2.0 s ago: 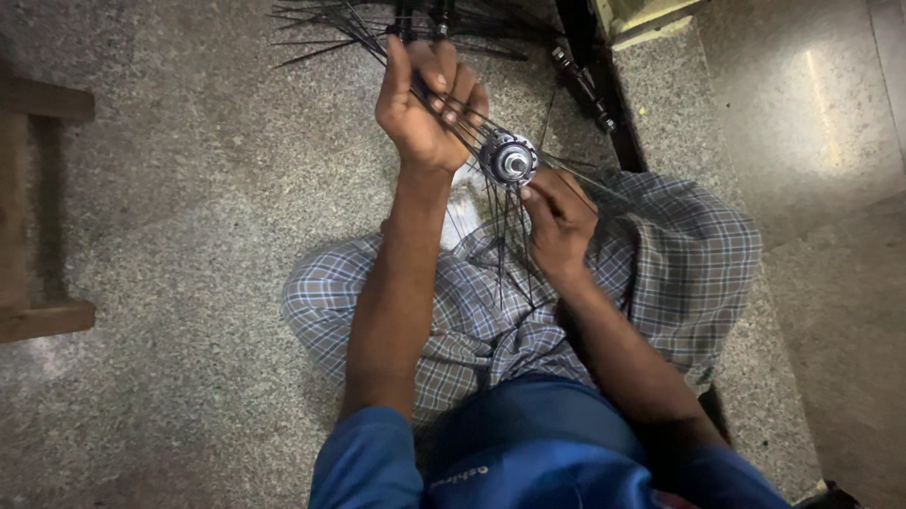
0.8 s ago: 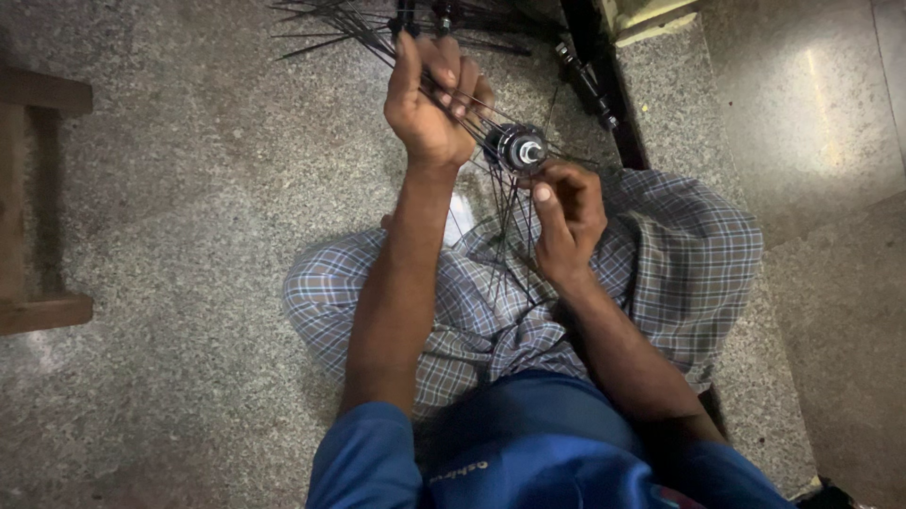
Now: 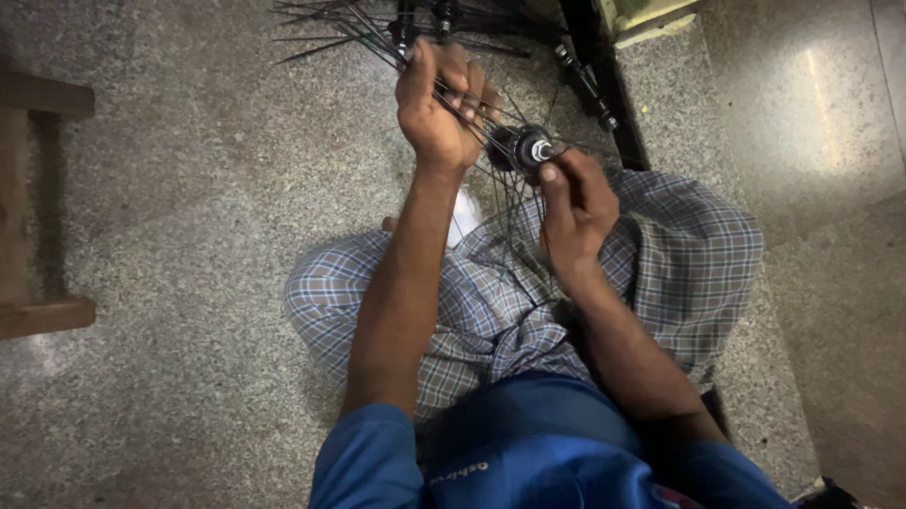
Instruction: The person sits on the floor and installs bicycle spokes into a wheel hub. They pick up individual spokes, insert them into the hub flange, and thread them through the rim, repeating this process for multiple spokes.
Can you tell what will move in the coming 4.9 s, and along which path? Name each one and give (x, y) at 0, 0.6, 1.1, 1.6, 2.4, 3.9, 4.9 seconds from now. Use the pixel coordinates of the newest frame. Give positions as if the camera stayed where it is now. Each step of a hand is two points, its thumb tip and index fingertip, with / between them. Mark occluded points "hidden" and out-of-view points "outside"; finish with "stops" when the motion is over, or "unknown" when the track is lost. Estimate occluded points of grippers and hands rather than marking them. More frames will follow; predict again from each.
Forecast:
black bicycle hub with spokes: (522, 148) (520, 152) (518, 152) (508, 137) (487, 139) (477, 134) (520, 135)
left hand: (411, 49)/(451, 86) (396, 43)/(441, 86) (388, 42)/(434, 87) (382, 45)/(430, 82) (339, 40)/(394, 80) (366, 69)/(444, 80) (383, 69)/(435, 90)
right hand: (546, 159)/(550, 140) (540, 183)/(552, 159) (533, 184)/(541, 171) (550, 227)/(563, 202) (599, 225)/(585, 212) (482, 137)/(492, 131) (450, 167)/(453, 163)

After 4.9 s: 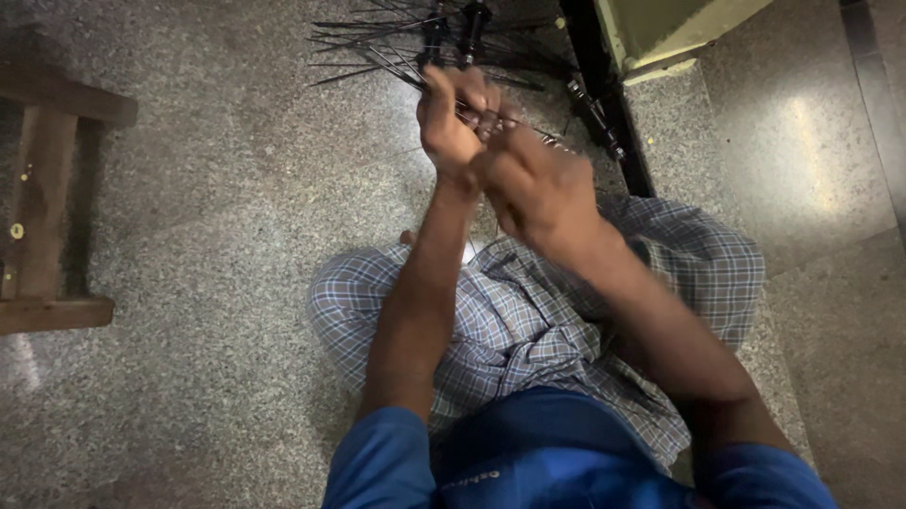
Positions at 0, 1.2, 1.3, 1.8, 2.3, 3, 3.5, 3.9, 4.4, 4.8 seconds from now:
black bicycle hub with spokes: (545, 144) (534, 150) (537, 151) (536, 164) (534, 167) (532, 169) (533, 170) (537, 166) (531, 169) (528, 167)
black bicycle spoke: hidden hidden hidden (648, 274) (745, 272) (651, 234) (610, 186) (620, 174) (594, 194) (603, 184)
left hand: (423, 82)/(469, 102) (385, 62)/(446, 95) (386, 63)/(450, 96) (395, 63)/(455, 100) (397, 63)/(456, 104) (411, 54)/(463, 98) (416, 54)/(464, 99) (415, 49)/(464, 95) stops
right hand: (483, 169)/(487, 164) (659, 230)/(650, 225) (631, 242)/(625, 229) (651, 246)/(640, 225) (670, 248)/(655, 237) (611, 241)/(610, 232) (586, 219)/(584, 205) (596, 199)/(589, 186) (566, 204)/(571, 201) (560, 205)/(566, 205)

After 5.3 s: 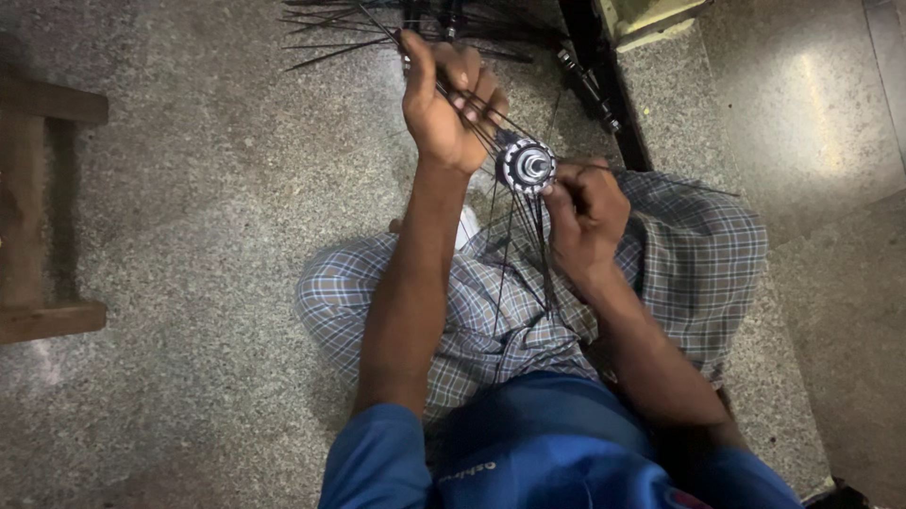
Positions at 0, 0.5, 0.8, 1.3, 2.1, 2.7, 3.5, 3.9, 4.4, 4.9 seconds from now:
black bicycle hub with spokes: (527, 165) (528, 156) (525, 158) (517, 145) (513, 145) (506, 156) (513, 158) (516, 158) (511, 153) (509, 153)
black bicycle spoke: (640, 177) (599, 196) (595, 188) (671, 182) hidden hidden (592, 119) (594, 180) (582, 182) hidden
left hand: (401, 42)/(454, 88) (397, 44)/(452, 81) (404, 45)/(455, 85) (398, 51)/(447, 84) (378, 43)/(432, 79) (369, 36)/(422, 79) (382, 38)/(436, 82) (386, 40)/(440, 81) (379, 47)/(429, 85) (372, 48)/(426, 84)
right hand: (549, 180)/(555, 174) (554, 175)/(561, 170) (556, 173)/(555, 165) (618, 155)/(615, 144) (606, 154)/(601, 139) (562, 184)/(562, 171) (541, 176)/(544, 169) (544, 180)/(558, 150) (537, 172)/(539, 164) (539, 175)/(547, 166)

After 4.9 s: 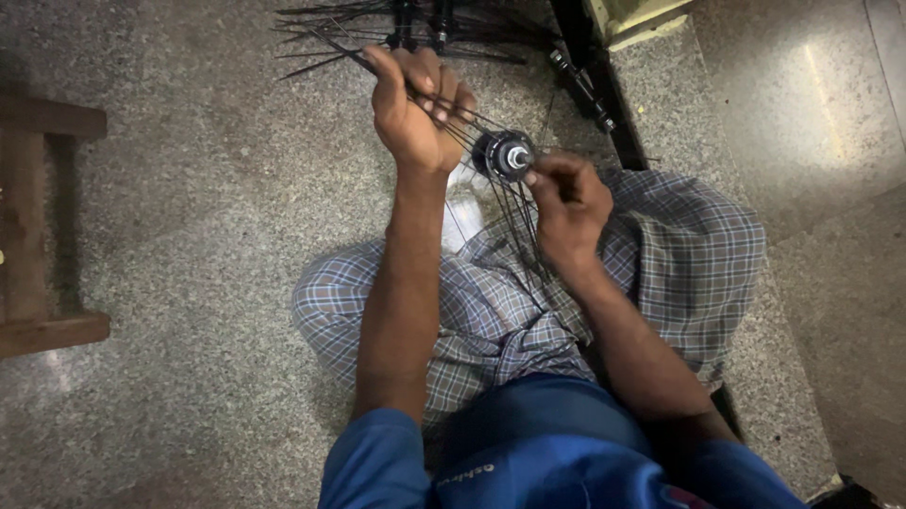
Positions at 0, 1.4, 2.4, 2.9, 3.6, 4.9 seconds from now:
black bicycle spoke: hidden (610, 137) (857, 301) hidden hidden hidden
left hand: (364, 55)/(419, 89) (388, 53)/(443, 86) (386, 52)/(435, 89) (393, 43)/(440, 84) (381, 40)/(429, 80) (360, 44)/(412, 78)
right hand: (535, 176)/(543, 167) (531, 179)/(539, 176) (798, 243)/(793, 231) (558, 335)/(546, 321) (663, 142)/(667, 136) (585, 286)/(582, 260)

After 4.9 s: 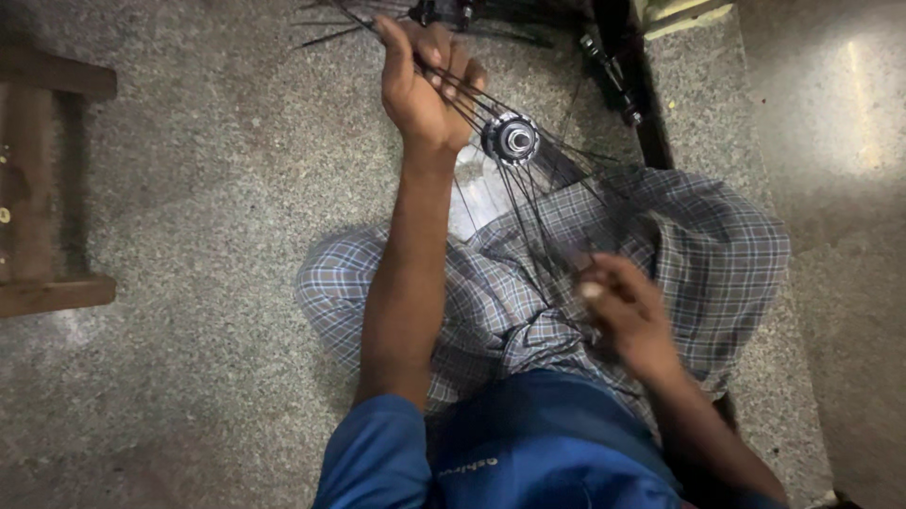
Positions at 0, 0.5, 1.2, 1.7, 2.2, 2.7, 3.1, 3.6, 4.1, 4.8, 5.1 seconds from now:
black bicycle hub with spokes: (511, 139) (504, 151) (494, 146) (492, 146) (492, 147) (498, 142) (506, 147) (510, 149) (513, 147) (514, 150) (508, 140)
black bicycle spoke: hidden hidden (567, 105) (565, 170) (574, 164) (567, 190) (565, 205) (569, 209) (555, 167) (565, 163) (621, 170)
left hand: (372, 24)/(425, 62) (383, 19)/(434, 64) (386, 19)/(429, 60) (382, 15)/(426, 56) (386, 13)/(431, 57) (381, 8)/(429, 53) (392, 11)/(438, 55) (397, 9)/(442, 59) (407, 18)/(452, 63) (412, 29)/(455, 74) (394, 31)/(441, 66)
right hand: (591, 289)/(590, 262) (643, 112)/(653, 89) (595, 171)/(580, 120) (562, 179)/(560, 150) (580, 165)/(576, 155) (556, 168)/(552, 157) (545, 166)/(540, 157) (525, 164)/(527, 160) (555, 167)/(559, 162) (555, 163)/(551, 145) (663, 178)/(652, 166)

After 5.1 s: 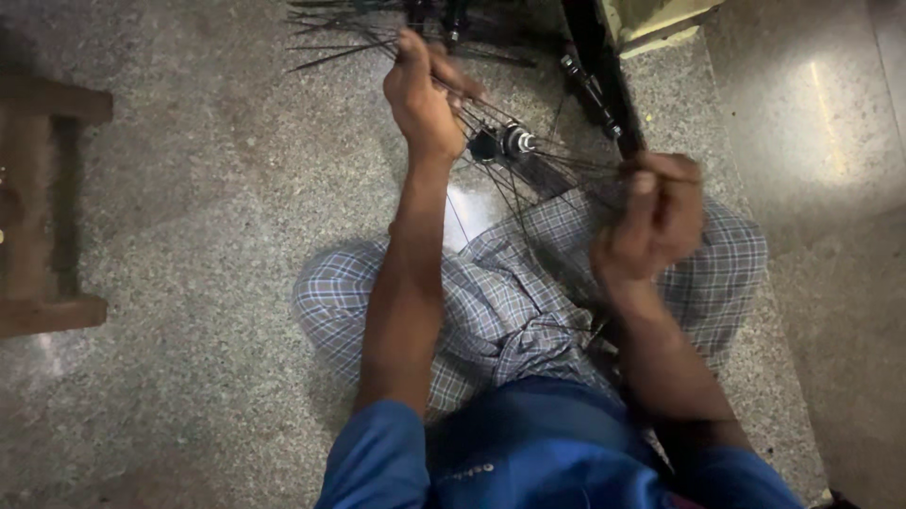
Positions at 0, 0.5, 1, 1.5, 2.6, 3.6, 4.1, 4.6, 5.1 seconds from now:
black bicycle spoke: hidden hidden hidden hidden (622, 160) (651, 143) (687, 200) (680, 205) (668, 181)
left hand: (397, 43)/(439, 76) (364, 41)/(414, 76) (373, 38)/(417, 78) (367, 41)/(415, 81) (373, 47)/(425, 84) (371, 48)/(424, 79) (371, 51)/(426, 87) (371, 47)/(429, 84) (378, 49)/(434, 82)
right hand: (647, 169)/(636, 159) (597, 277)/(590, 280) (597, 344)/(587, 324) (692, 289)/(691, 286) (544, 169)/(551, 184) (615, 161)/(593, 155) (613, 188)/(614, 183) (612, 187)/(616, 183) (601, 174)/(595, 181)

